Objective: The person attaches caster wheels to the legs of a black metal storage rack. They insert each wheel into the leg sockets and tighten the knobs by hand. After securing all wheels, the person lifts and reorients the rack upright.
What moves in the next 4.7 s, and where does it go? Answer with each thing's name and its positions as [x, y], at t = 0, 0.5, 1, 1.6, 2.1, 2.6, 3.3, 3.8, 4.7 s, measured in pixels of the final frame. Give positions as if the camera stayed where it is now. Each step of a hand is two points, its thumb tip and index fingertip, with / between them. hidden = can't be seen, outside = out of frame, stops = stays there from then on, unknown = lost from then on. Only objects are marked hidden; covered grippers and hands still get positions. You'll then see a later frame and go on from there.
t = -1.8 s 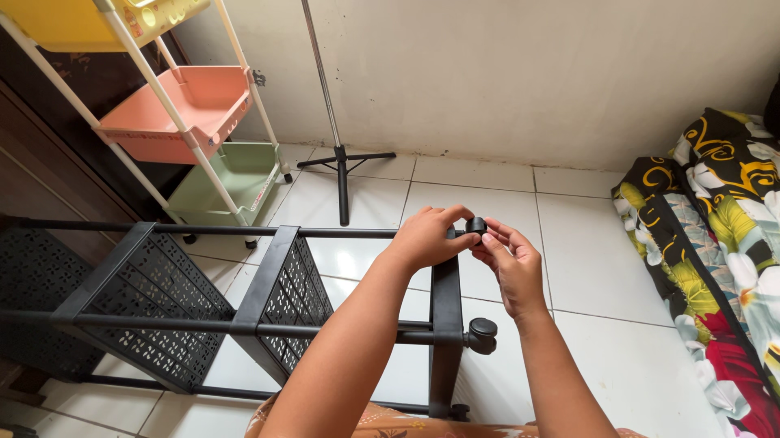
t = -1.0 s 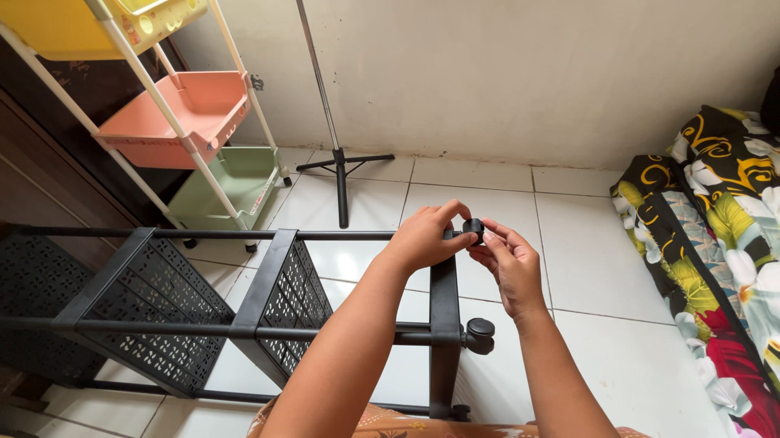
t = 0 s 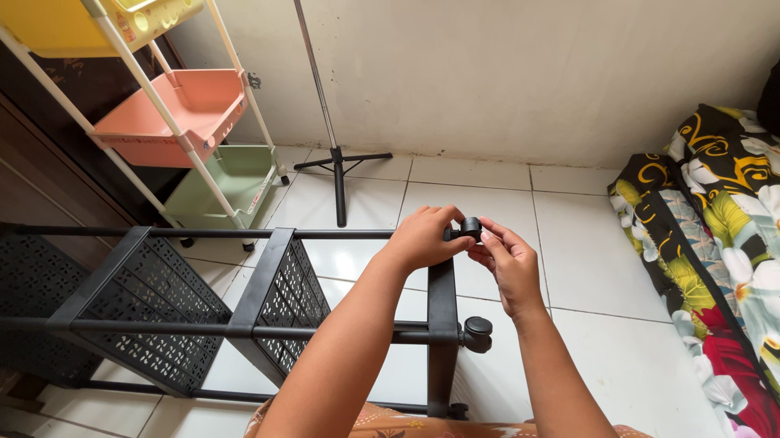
left hand: [471, 243]/[459, 223] [468, 244]/[458, 225] [467, 244]/[458, 224] [468, 243]/[459, 224] [486, 243]/[470, 217] [484, 250]/[471, 223] [466, 220]/[452, 230] [453, 224]/[446, 233] [454, 224]/[447, 233]
right hand: [488, 234]/[479, 221] [484, 233]/[481, 220] [486, 233]/[482, 229] [485, 234]/[479, 238] [488, 232]/[481, 242] [489, 234]/[479, 240] [483, 235]/[478, 228] stops

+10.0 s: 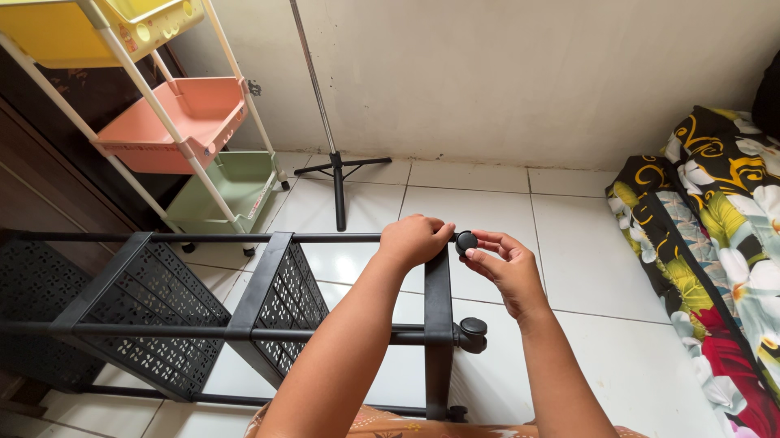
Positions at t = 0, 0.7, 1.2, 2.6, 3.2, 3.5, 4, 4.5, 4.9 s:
right hand: [471, 252]/[473, 234] [471, 252]/[472, 234] [469, 254]/[472, 235] [469, 256]/[473, 234] [469, 256]/[473, 234] [469, 249]/[473, 232] [459, 245]/[462, 231] stops

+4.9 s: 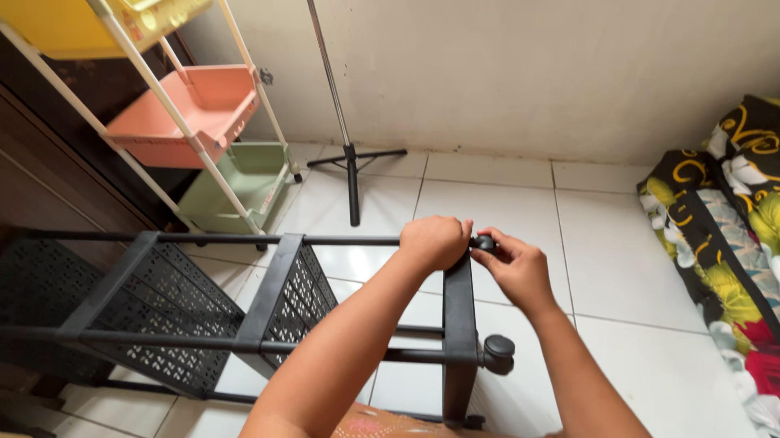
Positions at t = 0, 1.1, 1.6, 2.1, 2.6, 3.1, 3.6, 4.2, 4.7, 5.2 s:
left hand: [466, 223]/[452, 245] [463, 225]/[439, 258] [467, 229]/[441, 264] [450, 232]/[441, 261] [446, 236]/[444, 247] [452, 231]/[447, 245] [449, 236]/[446, 250] stops
right hand: [474, 254]/[479, 234] [487, 237]/[475, 246] [486, 238]/[482, 256] [492, 209]/[461, 227] [465, 202]/[447, 240] [465, 202]/[452, 237] [476, 228]/[481, 258] [497, 195]/[459, 219] [469, 202]/[442, 227] [472, 188]/[434, 232]

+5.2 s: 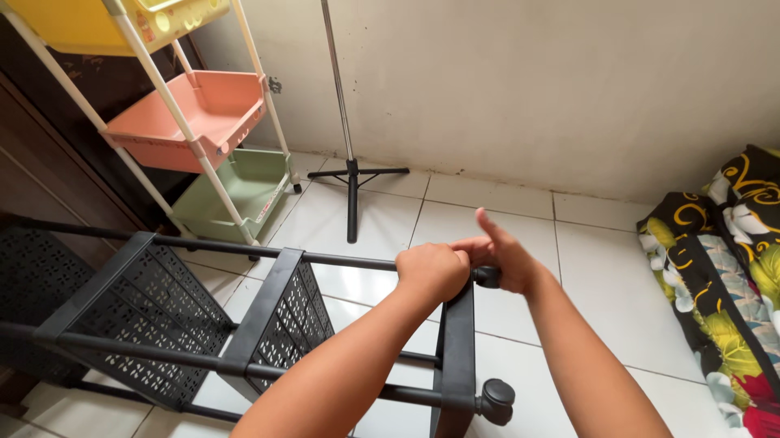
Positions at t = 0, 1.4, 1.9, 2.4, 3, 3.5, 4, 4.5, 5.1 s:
black metal storage rack: [249, 328] [244, 335] [244, 334] [245, 335] [245, 334] [246, 337] [199, 342] [206, 364] [204, 375]
black caster wheel: [487, 276] [487, 269] [488, 268] [490, 270] [486, 275] [486, 273] [497, 253] stops
left hand: [449, 259]/[445, 273] [446, 259]/[443, 271] [449, 257]/[443, 272] [449, 258]/[444, 272] [445, 267]/[447, 277] [453, 256]/[448, 271] [422, 285]/[412, 291] [426, 351]/[417, 375] [412, 357]/[410, 385]
right hand: [480, 214]/[438, 255] [487, 286]/[487, 260] [489, 286]/[489, 253] [509, 220]/[497, 253] [469, 222]/[440, 256] [479, 221]/[446, 250] [462, 312]/[469, 290] [439, 356]/[495, 356] [454, 356]/[483, 378]

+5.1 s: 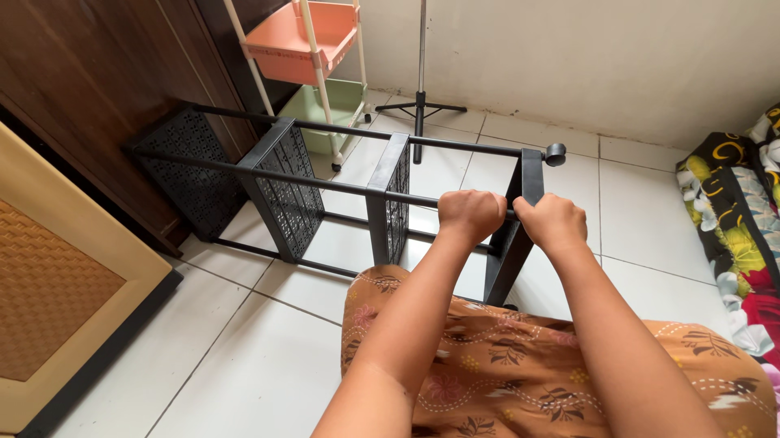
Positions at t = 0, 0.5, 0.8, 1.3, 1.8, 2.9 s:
black metal storage rack: [339, 201] [336, 203] [337, 210] [351, 194] [436, 137] [637, 114]
black caster wheel: [555, 155] [555, 155] [555, 155] [586, 163] [680, 201] hidden
left hand: [489, 198]/[485, 219] [492, 196]/[484, 213] [400, 176]/[378, 163] [420, 175]/[410, 167] [585, 140]/[574, 133] [681, 148]/[692, 120]
right hand: [519, 201]/[537, 224] [518, 200]/[539, 218] [517, 203]/[538, 217] [558, 207]/[575, 221] [675, 236]/[670, 242] [714, 231]/[715, 236]

